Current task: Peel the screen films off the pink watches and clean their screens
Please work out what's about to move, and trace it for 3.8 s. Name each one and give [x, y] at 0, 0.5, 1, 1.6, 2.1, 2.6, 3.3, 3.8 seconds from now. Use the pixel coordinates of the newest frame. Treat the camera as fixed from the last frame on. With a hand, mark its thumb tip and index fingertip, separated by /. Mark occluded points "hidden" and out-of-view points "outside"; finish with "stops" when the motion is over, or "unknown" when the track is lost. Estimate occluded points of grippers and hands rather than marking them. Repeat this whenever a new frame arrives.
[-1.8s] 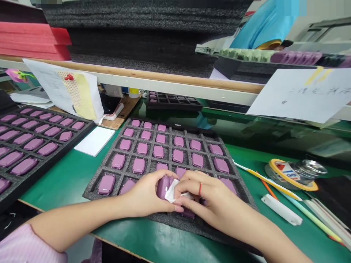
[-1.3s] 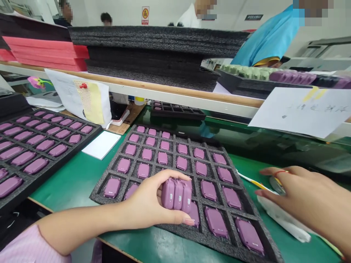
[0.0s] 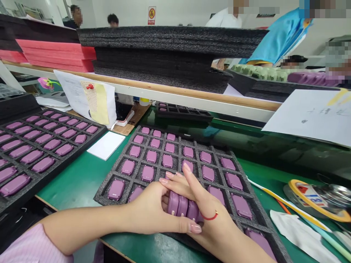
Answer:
pink smartwatch: [192, 210] [192, 210] [191, 212] [187, 199] [179, 195] [180, 196] [187, 206] [183, 196]
pink smartwatch: [183, 207] [182, 209] [181, 209] [176, 198] [170, 193] [172, 194] [177, 202] [174, 193]
pink smartwatch: [173, 203] [172, 209] [171, 209] [167, 199] [161, 193] [165, 192] [167, 199] [166, 192]
white cleaning cloth: [297, 234] [297, 234] [297, 234] [297, 234] [297, 234] [297, 234] [270, 209] [192, 179]
left hand: [206, 235]/[204, 205] [194, 225]/[201, 199] [192, 225]/[199, 200] [192, 215]/[188, 183] unknown
right hand: [170, 216]/[186, 168] [218, 182]/[198, 153] [210, 192]/[185, 162] [190, 198]/[173, 170] [186, 193]/[182, 186] [189, 212]/[186, 207] [275, 204]/[265, 202] [193, 194]/[189, 198]

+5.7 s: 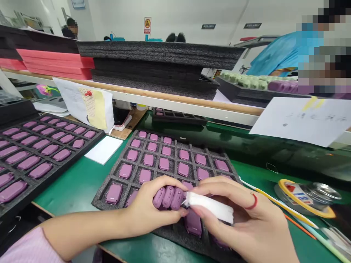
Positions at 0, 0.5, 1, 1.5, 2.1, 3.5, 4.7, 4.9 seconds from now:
pink smartwatch: [178, 198] [177, 196] [177, 198] [181, 209] [180, 211] [179, 198] stops
pink smartwatch: [168, 197] [169, 196] [168, 197] [170, 208] [172, 211] [174, 198] [167, 202] [164, 203]
pink smartwatch: [160, 197] [160, 197] [160, 197] [160, 208] [163, 212] [165, 197] [159, 205] [158, 205]
white cleaning block: [211, 207] [196, 200] [190, 205] [259, 182] [276, 217] stops
clear screen film: hidden hidden hidden hidden hidden hidden [185, 187] [193, 167]
left hand: [187, 213]/[186, 190] [183, 210]/[182, 189] [182, 212]/[183, 191] [194, 232]/[188, 201] [195, 236]/[190, 199] [195, 226]/[189, 189] [173, 177]/[192, 208] [172, 180]/[191, 201]
right hand: [192, 198]/[194, 194] [188, 190]/[183, 195] [189, 196]/[183, 200] [244, 176]/[252, 166] [206, 196]/[191, 168] [167, 244]/[168, 178] [197, 187]/[199, 194] [198, 196]/[201, 182]

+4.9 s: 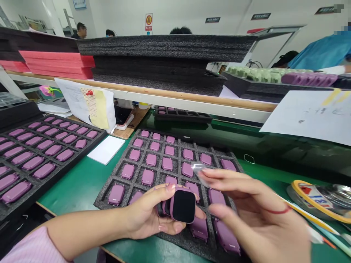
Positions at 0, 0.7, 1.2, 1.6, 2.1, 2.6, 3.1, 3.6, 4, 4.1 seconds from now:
pink smartwatch: [183, 205] [180, 204] [181, 199] [184, 203] [185, 168] [187, 142] stops
pink smartwatch: [168, 207] [165, 203] [165, 204] [166, 189] [164, 191] [171, 191] [173, 196] [176, 197] stops
pink smartwatch: [161, 209] [158, 206] [159, 207] [157, 190] [155, 188] [160, 194] [160, 201] stops
clear screen film: [199, 169] [203, 187] hidden hidden hidden hidden hidden hidden hidden hidden
clear screen film: hidden hidden hidden hidden hidden [172, 191] [175, 195] [207, 172] [192, 183] [185, 198]
left hand: [176, 182]/[197, 205] [173, 181]/[192, 201] [179, 185]/[188, 201] [178, 180]/[179, 193] [179, 180]/[173, 187] [173, 171]/[183, 188] [174, 174]/[179, 196] [173, 172]/[193, 191] [175, 175]/[188, 193] [175, 175]/[188, 193]
right hand: [205, 200]/[209, 185] [220, 210]/[209, 202] unknown

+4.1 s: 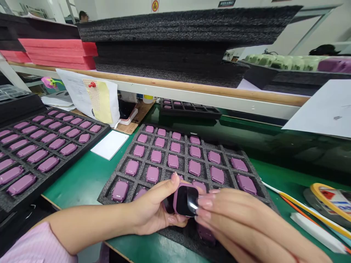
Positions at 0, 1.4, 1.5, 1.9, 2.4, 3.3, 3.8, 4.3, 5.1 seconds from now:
pink smartwatch: [186, 200] [195, 157] [206, 144] [213, 145] stops
pink smartwatch: [169, 204] [167, 180] [168, 187] [182, 204] [186, 201] [186, 202] [186, 199] [184, 203] [228, 149]
clear screen film: hidden hidden hidden [183, 205] [186, 201] [199, 193] [187, 197] hidden hidden
left hand: [184, 175]/[197, 195] [184, 173]/[176, 180] [178, 165]/[177, 181] [189, 175]/[200, 207] [189, 175]/[197, 199] [185, 172]/[194, 197] [185, 175]/[189, 196] [185, 170]/[189, 192] [198, 204]/[191, 210]
right hand: [220, 224]/[201, 211] [194, 162]/[195, 153] [202, 148]/[204, 143] [211, 145]/[206, 143] [188, 207]/[192, 212] [219, 214]/[205, 202] [189, 221]/[184, 205] [181, 215]/[188, 186] [234, 152]/[231, 150]

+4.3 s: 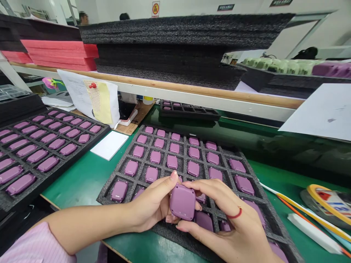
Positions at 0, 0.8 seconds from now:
pink smartwatch: [183, 202] [227, 150]
left hand: [184, 170]/[188, 192] [197, 203]/[190, 210]
right hand: [180, 215]/[186, 185] [233, 153]/[229, 151]

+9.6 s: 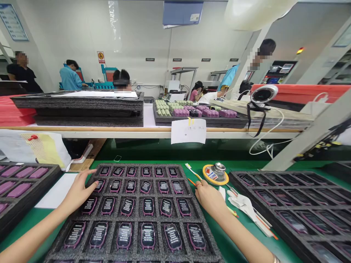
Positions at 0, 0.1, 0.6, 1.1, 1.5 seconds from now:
orange stick: [192, 183] [193, 181] [200, 169] [186, 155] [188, 160]
left hand: [99, 178]/[96, 170] [105, 172]/[104, 165] [174, 186]/[176, 178] [176, 177]/[174, 172] [176, 175]/[174, 171]
right hand: [198, 188]/[198, 187] [197, 187]/[198, 185] [194, 169]/[195, 165] [178, 155]/[175, 159] [177, 160]/[176, 161]

